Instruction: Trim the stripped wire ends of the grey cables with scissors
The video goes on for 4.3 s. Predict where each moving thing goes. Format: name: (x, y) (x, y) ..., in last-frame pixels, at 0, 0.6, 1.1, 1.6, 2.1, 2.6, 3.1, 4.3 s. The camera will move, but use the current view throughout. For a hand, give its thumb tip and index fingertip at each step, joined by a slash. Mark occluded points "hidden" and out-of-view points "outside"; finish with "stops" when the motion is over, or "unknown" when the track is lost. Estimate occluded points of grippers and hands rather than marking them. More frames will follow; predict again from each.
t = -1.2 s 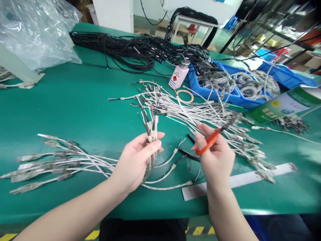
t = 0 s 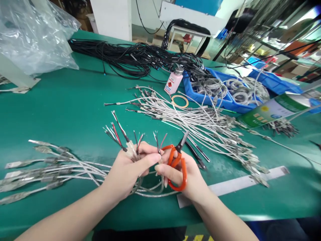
orange-handled scissors: (177, 157) (170, 165) (165, 168) (162, 171) (162, 170) (163, 168) (182, 161) (185, 163)
bunch of grey cables: (133, 153) (130, 152) (126, 149) (125, 149) (124, 150) (123, 148) (125, 151) (126, 152)
left hand: (163, 155)/(156, 156) (156, 150)/(148, 164) (155, 148)/(151, 152) (153, 148)/(150, 153) (153, 148)/(150, 150) (152, 146)/(148, 148) (155, 152)/(150, 152) (156, 156)/(152, 155)
right hand: (154, 172)/(163, 165) (148, 177)/(160, 169) (143, 184)/(155, 174) (140, 189)/(153, 176) (139, 191)/(151, 177) (152, 182)/(156, 172) (168, 167)/(173, 170) (172, 170)/(187, 178)

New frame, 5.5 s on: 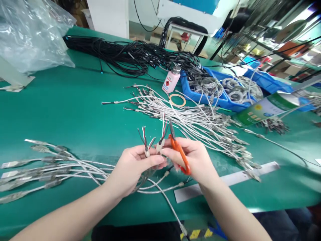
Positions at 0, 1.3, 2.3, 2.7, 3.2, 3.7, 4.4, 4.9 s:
orange-handled scissors: (177, 147) (171, 157) (167, 161) (165, 165) (162, 169) (161, 169) (161, 169) (168, 153)
bunch of grey cables: (148, 154) (138, 148) (136, 148) (131, 146) (130, 148) stops
left hand: (169, 157)/(161, 157) (158, 149)/(153, 153) (156, 149)/(149, 159) (152, 144)/(149, 150) (152, 144)/(148, 150) (151, 145)/(148, 151) (151, 145)/(148, 150) (150, 145)/(146, 146)
right hand: (160, 150)/(161, 148) (151, 172)/(158, 165) (149, 175)/(157, 169) (147, 176)/(152, 175) (144, 182)/(149, 179) (143, 183)/(148, 180) (143, 183)/(148, 180) (160, 164)/(160, 162)

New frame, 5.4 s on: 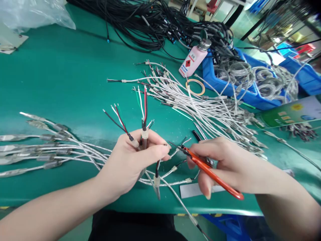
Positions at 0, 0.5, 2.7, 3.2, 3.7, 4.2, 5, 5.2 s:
orange-handled scissors: (196, 160) (204, 168) outside (211, 144) (201, 149) (193, 152) stops
bunch of grey cables: (141, 140) (143, 141) (159, 139) (155, 138) (152, 140) stops
left hand: (170, 147)/(168, 148) (171, 150)/(168, 150) (181, 141)/(169, 140) (171, 133)/(167, 140) (178, 146)/(171, 148) (176, 146)/(165, 151) (178, 152)/(173, 156) (177, 150)/(174, 153)

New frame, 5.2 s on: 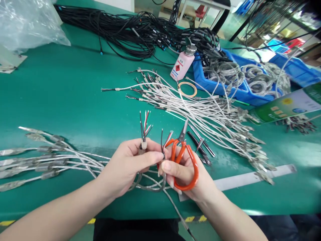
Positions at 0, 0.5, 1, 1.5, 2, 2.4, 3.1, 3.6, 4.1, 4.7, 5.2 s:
orange-handled scissors: (181, 153) (178, 155) (174, 160) (172, 164) (170, 164) (169, 165) (198, 168) (199, 176) (201, 176) (202, 176) (202, 160)
bunch of grey cables: (143, 147) (142, 147) (138, 146) (135, 146) (135, 146) (133, 147) (135, 152) (138, 155) (139, 154) (142, 154) (143, 149)
left hand: (166, 153)/(162, 156) (163, 149)/(156, 155) (160, 146)/(157, 153) (158, 145)/(155, 150) (158, 147)/(154, 152) (157, 145)/(153, 152) (162, 155)/(157, 156) (163, 160)/(159, 161) (165, 163)/(159, 164) (167, 164)/(161, 168) (162, 148)/(164, 146)
right hand: (160, 162)/(161, 167) (153, 170)/(162, 168) (146, 182)/(159, 172) (143, 184)/(157, 175) (141, 187)/(157, 181) (141, 185)/(156, 179) (179, 175)/(183, 174) (179, 186)/(198, 193) (181, 183)/(202, 194) (180, 191)/(208, 192) (180, 171)/(199, 180)

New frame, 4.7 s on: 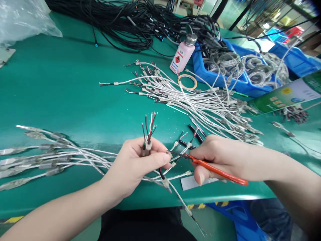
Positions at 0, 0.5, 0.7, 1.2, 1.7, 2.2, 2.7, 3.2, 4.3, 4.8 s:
orange-handled scissors: (207, 165) (207, 150) (221, 121) (205, 139) (197, 145) (186, 147) (178, 154) (177, 157) (184, 152) (182, 155)
bunch of grey cables: (147, 147) (147, 142) (152, 133) (160, 145) (141, 142) (139, 143) (134, 141) (134, 142) (139, 143) (138, 143)
left hand: (172, 155)/(167, 159) (167, 140)/(169, 138) (159, 134)/(165, 131) (180, 148)/(165, 144) (168, 135)/(166, 137) (167, 141)/(158, 144) (160, 138)/(153, 144) (159, 135)/(160, 142) (166, 144)/(165, 148) (165, 143)/(160, 147)
right hand: (187, 180)/(212, 180) (186, 161)/(204, 169) (198, 115)/(202, 133) (177, 136)/(171, 136) (168, 148)/(167, 150) (157, 160)/(163, 151) (155, 162)/(160, 162) (153, 163)/(156, 165) (161, 154)/(165, 157) (157, 159)/(165, 159)

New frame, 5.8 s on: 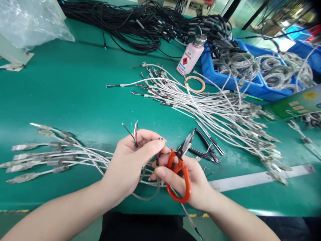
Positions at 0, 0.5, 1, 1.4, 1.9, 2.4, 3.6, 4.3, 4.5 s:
orange-handled scissors: (179, 165) (178, 166) (176, 166) (180, 162) (204, 176) (206, 176) (247, 133) (194, 157) (189, 162)
bunch of grey cables: (137, 145) (136, 145) (135, 146) (134, 146) (137, 150) (138, 152) (160, 149) (170, 164) (167, 160)
left hand: (165, 140)/(162, 145) (164, 140)/(160, 145) (162, 141)/(160, 142) (163, 142)/(159, 145) (169, 153)/(162, 152) (170, 155)/(165, 156) (171, 147)/(179, 142) (173, 147)/(173, 155) (168, 144)/(166, 153)
right hand: (156, 169)/(158, 172) (155, 172)/(159, 172) (153, 173)/(156, 174) (170, 174)/(163, 166) (181, 187)/(200, 190) (183, 175)/(198, 195) (208, 128)/(208, 142) (167, 159)/(168, 162) (163, 164)/(166, 166)

